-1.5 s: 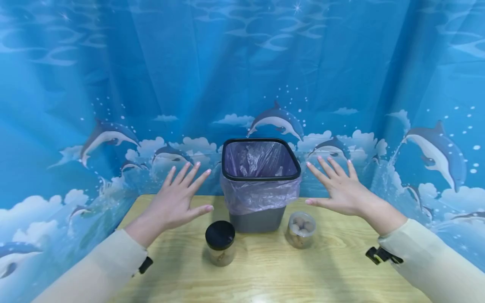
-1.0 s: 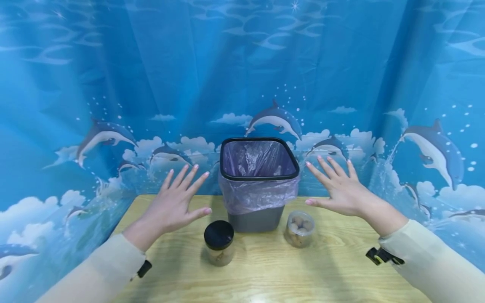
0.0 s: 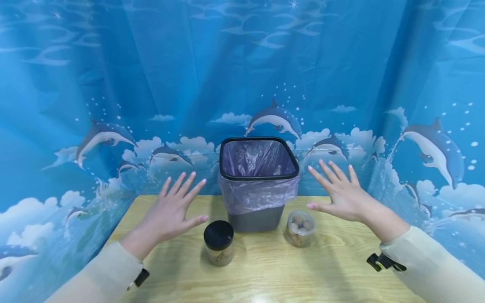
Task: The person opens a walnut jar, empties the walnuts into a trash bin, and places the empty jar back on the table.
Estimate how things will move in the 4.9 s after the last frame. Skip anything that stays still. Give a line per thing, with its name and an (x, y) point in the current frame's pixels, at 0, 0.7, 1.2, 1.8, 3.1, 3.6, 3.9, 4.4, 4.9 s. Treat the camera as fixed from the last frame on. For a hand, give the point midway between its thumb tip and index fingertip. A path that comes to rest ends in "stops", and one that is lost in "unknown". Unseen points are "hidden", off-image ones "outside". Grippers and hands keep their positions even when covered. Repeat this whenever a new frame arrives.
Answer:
left hand: (205, 198) (207, 206) (206, 209) (208, 213) (208, 219) stops

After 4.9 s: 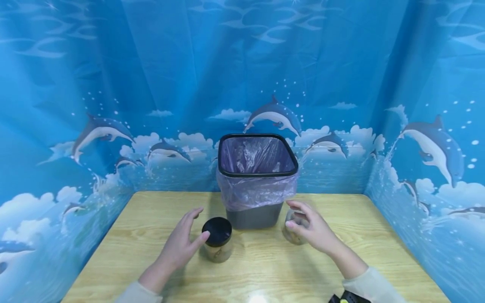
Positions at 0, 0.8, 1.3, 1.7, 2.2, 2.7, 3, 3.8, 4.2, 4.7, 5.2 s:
clear plastic walnut jar: (218, 247) (218, 247) (218, 247) (218, 247) (218, 247) (219, 248) (219, 248) (219, 248) (221, 249) (225, 250) (230, 248)
left hand: (204, 219) (205, 219) (207, 218) (209, 220) (211, 227) (212, 230) (212, 232) (215, 234) (215, 234) (218, 234) (221, 233)
right hand: (287, 213) (272, 219) (263, 222) (258, 225) (255, 226) (251, 229) (250, 231) (243, 235) stops

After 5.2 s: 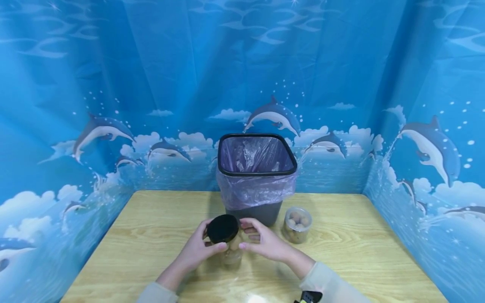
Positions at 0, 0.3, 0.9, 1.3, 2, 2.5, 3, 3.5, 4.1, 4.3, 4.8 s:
clear plastic walnut jar: (229, 247) (231, 246) (235, 241) (236, 239) (241, 236) (242, 236) (243, 236) (245, 235) (252, 236) stops
black jar lid: (223, 228) (225, 228) (226, 226) (225, 225) (227, 226) (229, 226) (229, 227) (232, 227) (237, 229) stops
left hand: (221, 232) (223, 232) (224, 230) (225, 229) (227, 229) (229, 231) (230, 231) (233, 232) (233, 231) (236, 228) (240, 230)
right hand: (239, 233) (239, 232) (240, 231) (240, 229) (240, 233) (241, 234) (242, 235) (246, 235) (252, 236) stops

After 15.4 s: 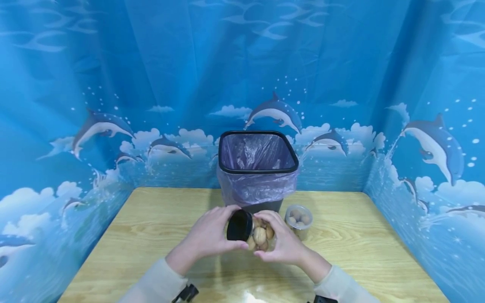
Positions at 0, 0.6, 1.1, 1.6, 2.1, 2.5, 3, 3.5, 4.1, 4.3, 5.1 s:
black jar lid: (239, 226) (240, 225) (239, 224) (239, 224) (235, 223) (235, 222) (235, 221) (235, 220) (225, 229) (224, 231) (224, 250)
left hand: (244, 226) (244, 225) (243, 224) (242, 224) (238, 222) (238, 220) (236, 217) (234, 217) (224, 225) (224, 229) (225, 248)

